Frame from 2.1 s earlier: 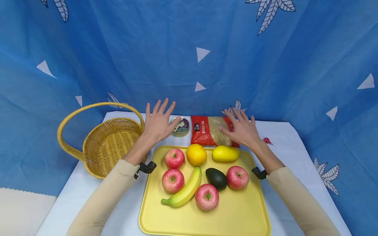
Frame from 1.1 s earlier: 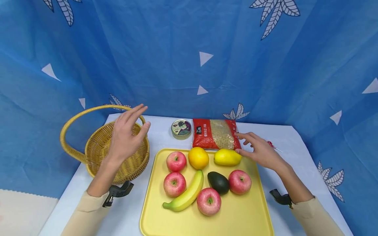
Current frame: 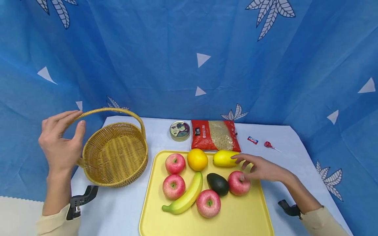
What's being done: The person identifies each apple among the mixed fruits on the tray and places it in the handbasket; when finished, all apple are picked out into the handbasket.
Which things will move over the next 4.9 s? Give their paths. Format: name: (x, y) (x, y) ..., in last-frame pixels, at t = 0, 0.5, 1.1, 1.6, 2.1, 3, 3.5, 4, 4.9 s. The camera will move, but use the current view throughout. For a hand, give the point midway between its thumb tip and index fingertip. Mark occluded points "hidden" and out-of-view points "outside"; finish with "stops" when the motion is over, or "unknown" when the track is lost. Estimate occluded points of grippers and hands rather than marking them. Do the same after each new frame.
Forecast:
red apple: (239, 183) (239, 183) (239, 183) (239, 183) (238, 181) (237, 176) (235, 173) (230, 169) (216, 167)
left hand: (77, 116) (65, 122) (64, 124) stops
right hand: (237, 170) (237, 178) (237, 185) (237, 184) (235, 182) (233, 177) (231, 173) (226, 170) (210, 167)

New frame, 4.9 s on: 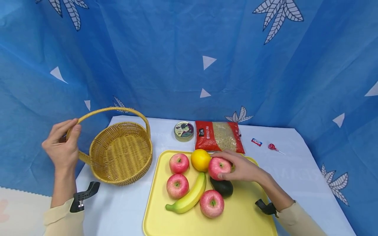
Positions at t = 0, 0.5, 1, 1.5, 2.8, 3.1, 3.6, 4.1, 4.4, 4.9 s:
red apple: (220, 168) (213, 166) (208, 163) (203, 161) (184, 154) (178, 152) (164, 154) (152, 155) (148, 156) (141, 156)
right hand: (214, 168) (208, 167) (203, 162) (197, 161) (177, 154) (171, 153) (157, 155) (144, 156) (140, 156) (133, 157)

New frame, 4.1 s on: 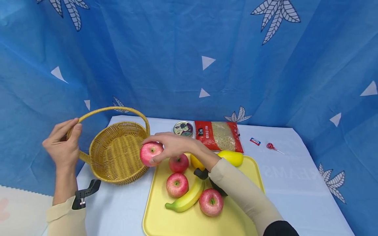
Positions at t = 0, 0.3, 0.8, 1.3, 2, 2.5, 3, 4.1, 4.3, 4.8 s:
red apple: (152, 154) (148, 155) (141, 155) (134, 157) (129, 159) (127, 163) (130, 165) stops
right hand: (144, 155) (140, 155) (133, 156) (126, 157) (121, 160) (120, 165) (121, 167) stops

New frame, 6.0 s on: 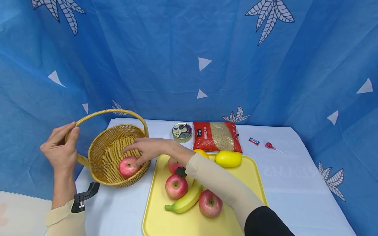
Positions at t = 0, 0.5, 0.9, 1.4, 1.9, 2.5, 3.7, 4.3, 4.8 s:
right hand: (125, 161) (132, 164) (137, 168) (147, 168) (155, 167) (166, 170) (180, 179) (186, 185) (193, 191)

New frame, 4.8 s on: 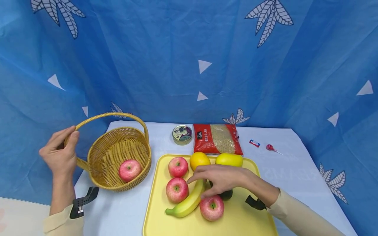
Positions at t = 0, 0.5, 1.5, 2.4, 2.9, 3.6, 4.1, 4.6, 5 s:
right hand: (194, 194) (199, 197) (205, 207) (207, 212) (208, 213) (205, 213) (203, 212) (202, 211) (199, 209)

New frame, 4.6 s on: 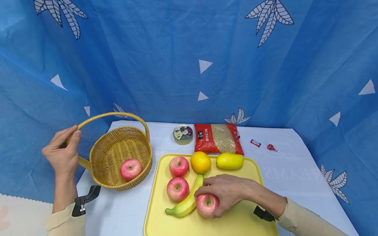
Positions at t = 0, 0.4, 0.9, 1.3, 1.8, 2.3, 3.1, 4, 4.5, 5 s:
red apple: (207, 205) (205, 203) (204, 202) (202, 201) (198, 201) (195, 198) (188, 193) (176, 189) (172, 185) (167, 182)
right hand: (202, 210) (199, 208) (197, 207) (195, 206) (191, 206) (188, 204) (182, 196) (169, 193) (165, 190) (160, 187)

